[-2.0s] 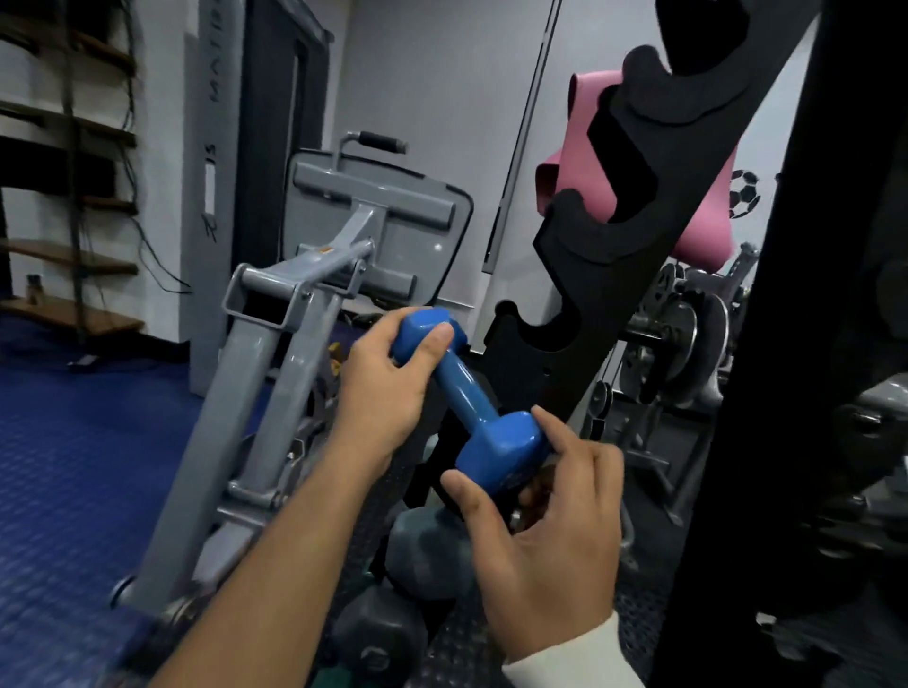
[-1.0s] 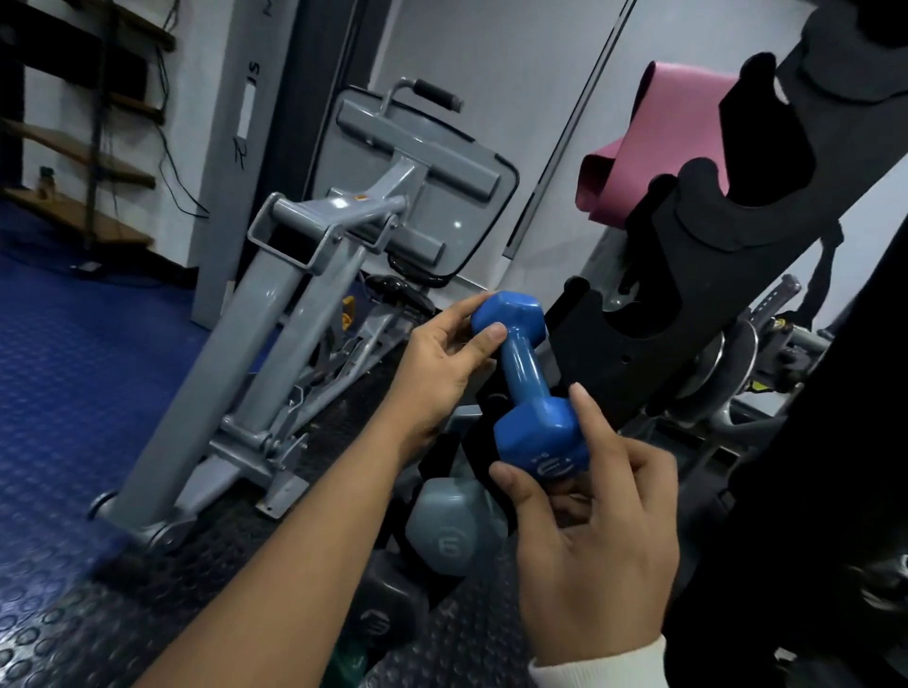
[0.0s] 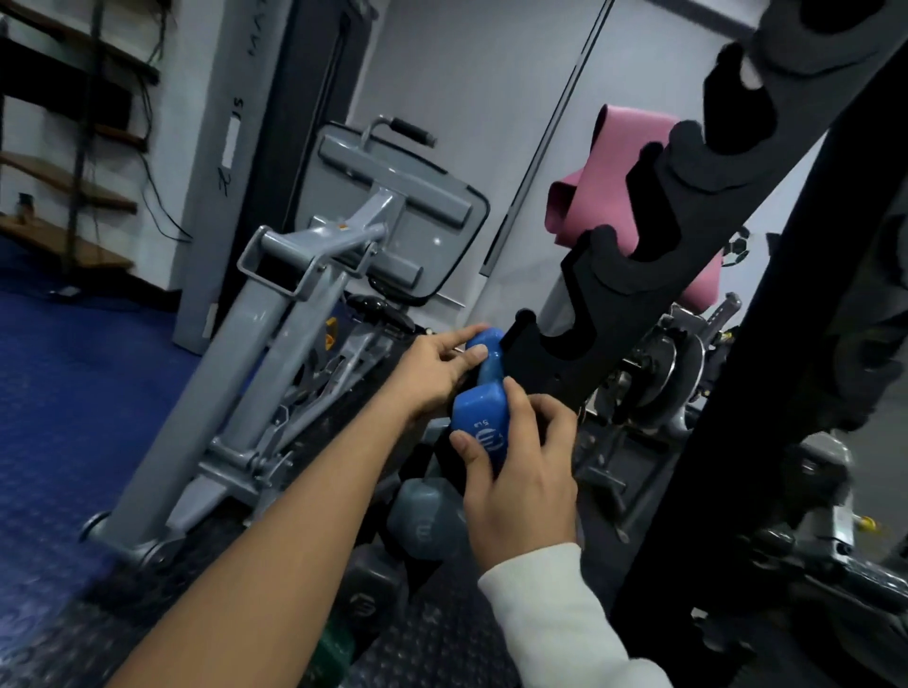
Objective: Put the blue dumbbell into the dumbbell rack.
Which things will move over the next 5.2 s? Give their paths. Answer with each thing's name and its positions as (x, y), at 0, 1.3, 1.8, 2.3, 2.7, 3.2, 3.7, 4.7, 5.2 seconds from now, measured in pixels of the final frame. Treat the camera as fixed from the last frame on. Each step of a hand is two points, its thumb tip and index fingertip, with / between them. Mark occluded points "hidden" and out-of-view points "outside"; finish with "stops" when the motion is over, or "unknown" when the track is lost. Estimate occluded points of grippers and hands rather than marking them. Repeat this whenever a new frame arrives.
blue dumbbell: (485, 390) (492, 414) (490, 414) (488, 419) (489, 420) (491, 418) (485, 415) stops
left hand: (480, 354)/(485, 331) (539, 436)/(495, 371) (541, 437)/(492, 375) (539, 444)/(495, 378) (539, 447)/(496, 377) (540, 451)/(499, 371) (483, 434)/(496, 378) (450, 529)/(461, 460) outside
right hand: (458, 435)/(507, 382) (591, 424)/(572, 419) (606, 344)/(528, 352) (571, 375)/(545, 376) (577, 375)/(537, 377) (571, 363)/(525, 379) (518, 452)/(532, 399) (533, 544)/(545, 477) outside

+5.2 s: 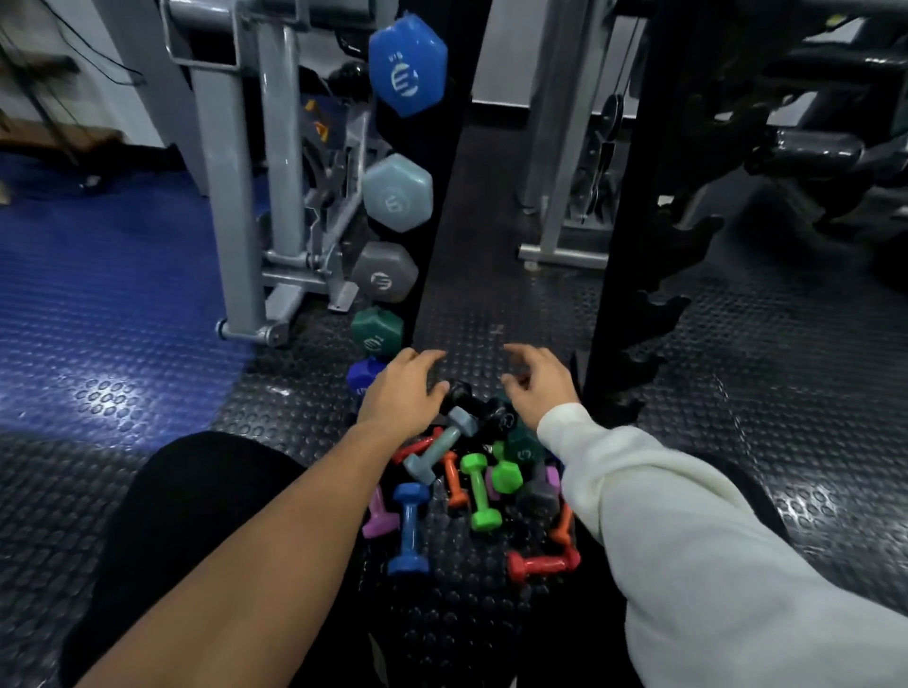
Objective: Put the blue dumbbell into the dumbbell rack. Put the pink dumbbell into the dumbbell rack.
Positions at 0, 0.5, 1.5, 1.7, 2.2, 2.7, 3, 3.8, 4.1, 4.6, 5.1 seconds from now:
pink dumbbell: (377, 514) (377, 514) (377, 514) (377, 514) (379, 501) (376, 498) (375, 476) (407, 388) (403, 324) (377, 148) outside
left hand: (447, 380)/(440, 348) (428, 447)/(412, 420) (450, 487)/(433, 474) (407, 473)/(394, 464) (378, 478)/(374, 449) (376, 470)/(366, 457) (364, 450)/(353, 461) (379, 376)/(361, 403) (368, 304)/(349, 339) (326, 114)/(310, 168) outside
right hand: (506, 377)/(505, 347) (483, 442)/(489, 414) (491, 478)/(500, 463) (477, 478)/(487, 465) (394, 530)/(402, 503) (371, 535)/(387, 513) (380, 505)/(390, 488) (433, 395)/(445, 366) (435, 341)/(453, 297) (418, 192)/(454, 115) outside

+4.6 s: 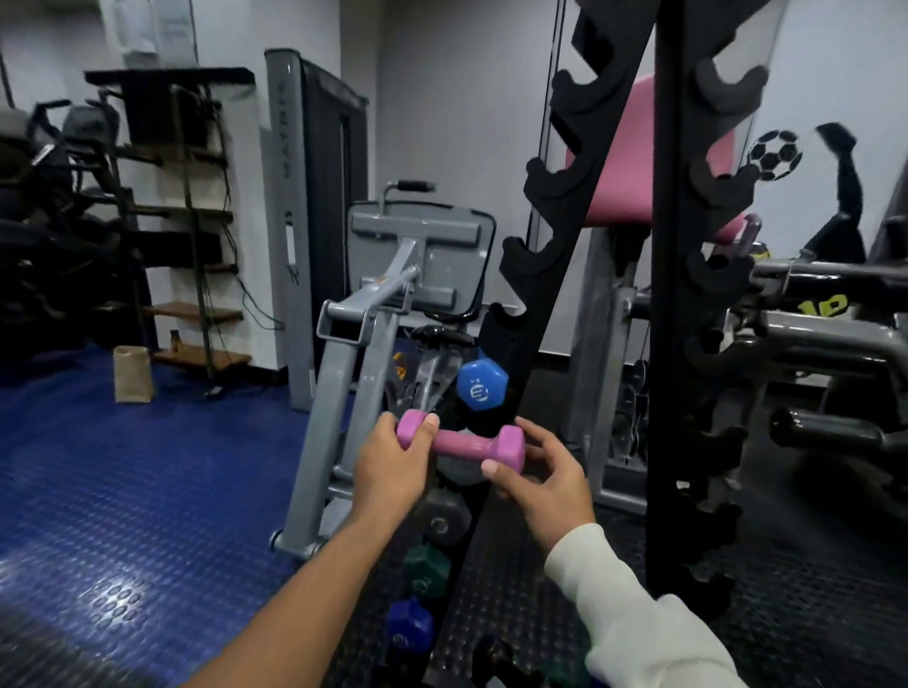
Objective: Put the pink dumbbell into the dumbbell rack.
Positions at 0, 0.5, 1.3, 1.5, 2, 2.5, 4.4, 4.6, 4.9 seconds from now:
pink dumbbell: (461, 443) (490, 305) (482, 296) (492, 282) (494, 287) (494, 297) (504, 299) stops
left hand: (430, 415)/(412, 444) (462, 272)/(451, 292) (466, 272)/(460, 288) (487, 254)/(485, 266) (483, 258)/(485, 268) (499, 269)/(506, 279) (522, 325)/(488, 261) (523, 323)/(486, 258) (518, 319)/(498, 267)
right hand: (485, 472)/(513, 424) (499, 335)/(532, 288) (476, 338)/(508, 293) (479, 324)/(507, 279) (483, 326)/(502, 277) (487, 302)/(503, 261) unknown

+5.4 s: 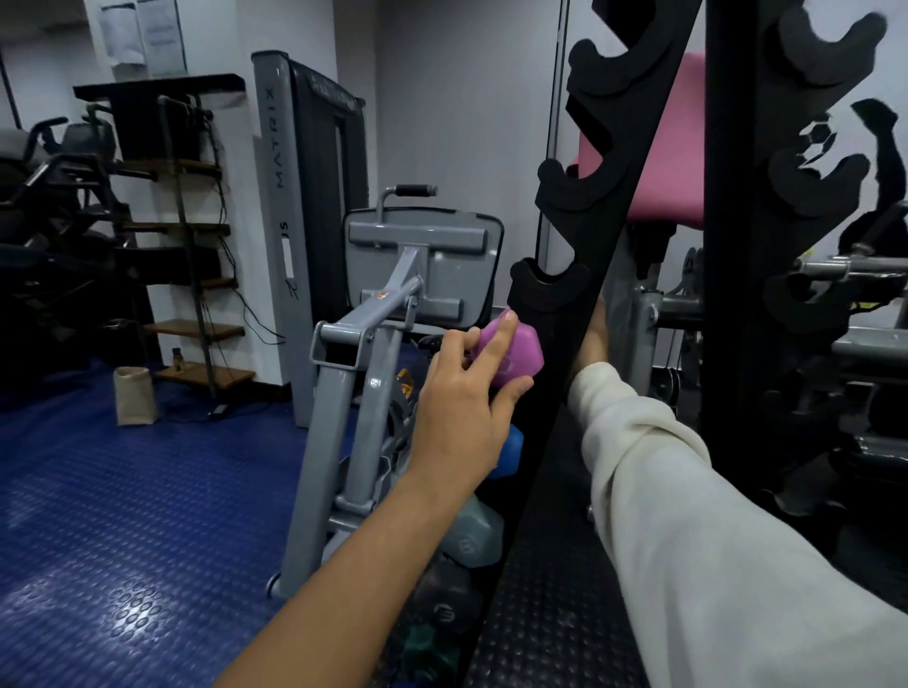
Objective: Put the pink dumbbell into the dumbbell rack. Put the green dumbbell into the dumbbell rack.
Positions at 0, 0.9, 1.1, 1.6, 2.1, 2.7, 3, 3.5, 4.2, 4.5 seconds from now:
left hand: (524, 378)/(505, 311) (492, 369)/(485, 315) (493, 370)/(485, 316) (493, 420)/(478, 354) (497, 648)/(489, 615) outside outside outside outside outside
right hand: (599, 289)/(542, 298) (527, 369)/(527, 322) (526, 371)/(530, 323) (523, 430)/(541, 361) (543, 656)/(546, 604) outside outside outside outside outside

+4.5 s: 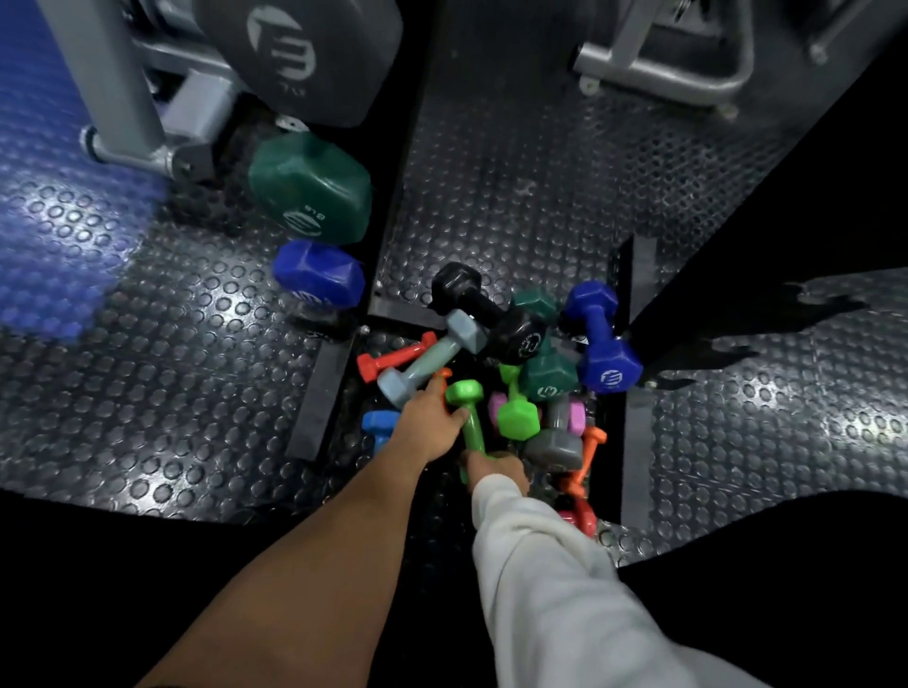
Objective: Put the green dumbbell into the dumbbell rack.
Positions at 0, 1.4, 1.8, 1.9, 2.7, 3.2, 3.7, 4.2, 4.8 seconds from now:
bright green dumbbell: (471, 426) (472, 73) hidden hidden hidden hidden hidden hidden hidden
left hand: (467, 411)/(446, 374) outside/(269, 34) unknown
right hand: (467, 455)/(479, 464) (589, 147)/outside unknown

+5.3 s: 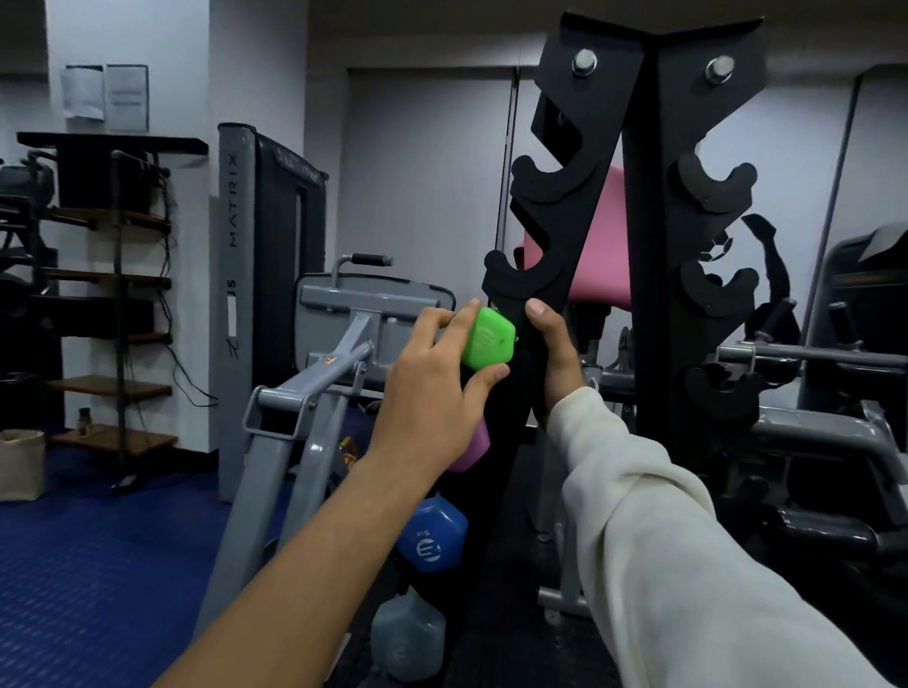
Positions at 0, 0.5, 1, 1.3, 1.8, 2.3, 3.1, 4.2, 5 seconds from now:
left hand: (502, 366)/(473, 295) (494, 370)/(473, 290) (455, 351)/(452, 293) (457, 339)/(464, 297) (448, 296)/(472, 303) (470, 292)/(495, 325) (450, 337)/(451, 312) (454, 358)/(456, 295) (424, 635)/(444, 546)
right hand: (517, 308)/(508, 313) (517, 307)/(507, 316) (533, 338)/(561, 314) (504, 361)/(505, 307) (491, 381)/(501, 308) (490, 372)/(487, 302) (496, 370)/(503, 299) (500, 362)/(504, 307) (526, 638)/(540, 542)

